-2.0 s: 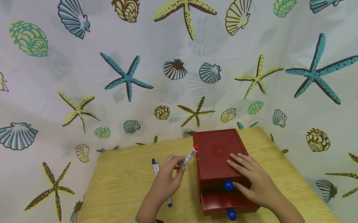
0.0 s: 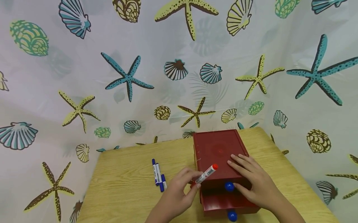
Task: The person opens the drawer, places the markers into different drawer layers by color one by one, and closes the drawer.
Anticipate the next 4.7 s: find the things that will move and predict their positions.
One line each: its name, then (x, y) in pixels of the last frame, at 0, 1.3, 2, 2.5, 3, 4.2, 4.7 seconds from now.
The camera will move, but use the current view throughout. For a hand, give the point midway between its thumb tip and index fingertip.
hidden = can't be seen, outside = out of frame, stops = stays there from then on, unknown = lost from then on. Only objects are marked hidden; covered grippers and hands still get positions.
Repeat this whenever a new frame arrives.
red-capped white marker: (205, 176) (216, 195) (221, 199) (224, 201) (227, 202) stops
left hand: (203, 177) (212, 193) (218, 197) (219, 198) (219, 200) (228, 215) (233, 222)

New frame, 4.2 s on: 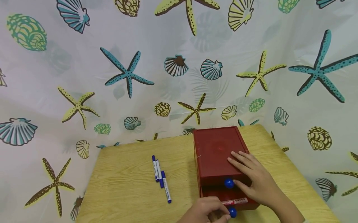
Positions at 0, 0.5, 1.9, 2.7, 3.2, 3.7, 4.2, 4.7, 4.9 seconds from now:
dark red middle drawer with blue knob: (229, 201) (229, 201) (229, 200) (228, 197) (226, 194) (226, 191) stops
left hand: (228, 211) (232, 218) (235, 215) (235, 206) (233, 198) (231, 193) (231, 191) (229, 190) (228, 192)

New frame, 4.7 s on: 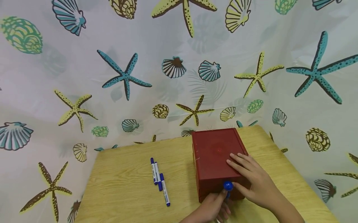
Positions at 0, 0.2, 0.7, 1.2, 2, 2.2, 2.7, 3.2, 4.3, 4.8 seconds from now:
dark red bottom drawer with blue knob: hidden hidden (221, 199) (221, 199) (221, 199) (221, 199) (222, 200) (224, 203) (226, 209) (226, 208)
left hand: (228, 192) (227, 194) (227, 202) (223, 201) (225, 200) (226, 201) (226, 204) (227, 209) (231, 219) unknown

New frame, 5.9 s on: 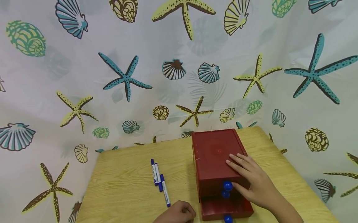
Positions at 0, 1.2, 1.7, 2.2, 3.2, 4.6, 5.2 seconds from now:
blue-capped white marker: (165, 190) (165, 190) (166, 189) (167, 189) (168, 190) (175, 179) (179, 178)
left hand: (195, 211) (170, 178) (169, 180) (170, 180) (171, 183) (178, 175) (182, 172)

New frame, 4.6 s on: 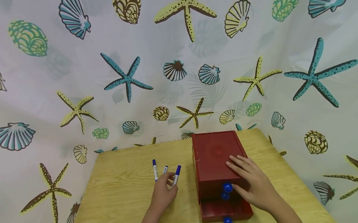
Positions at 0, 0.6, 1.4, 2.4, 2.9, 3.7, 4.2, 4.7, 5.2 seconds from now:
blue-capped white marker: (175, 180) (179, 179) (181, 176) (190, 176) (195, 180) (198, 183) (206, 189) (207, 190) (208, 191)
left hand: (178, 176) (182, 173) (184, 171) (192, 171) (197, 174) (199, 177) (206, 183) (208, 185) (209, 186)

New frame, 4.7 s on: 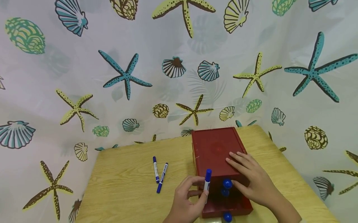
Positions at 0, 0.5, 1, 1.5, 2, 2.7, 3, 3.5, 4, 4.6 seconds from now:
blue-capped white marker: (206, 186) (208, 187) (210, 189) (211, 195) (216, 203) (220, 209) stops
blue-capped white marker: (162, 178) (162, 178) (162, 178) (162, 178) (162, 178) (162, 178) (162, 178) (162, 178) (166, 181) (171, 178)
left hand: (207, 181) (209, 182) (211, 186) (212, 190) (212, 195) (191, 182) (175, 174) (168, 175) (166, 179) (172, 178)

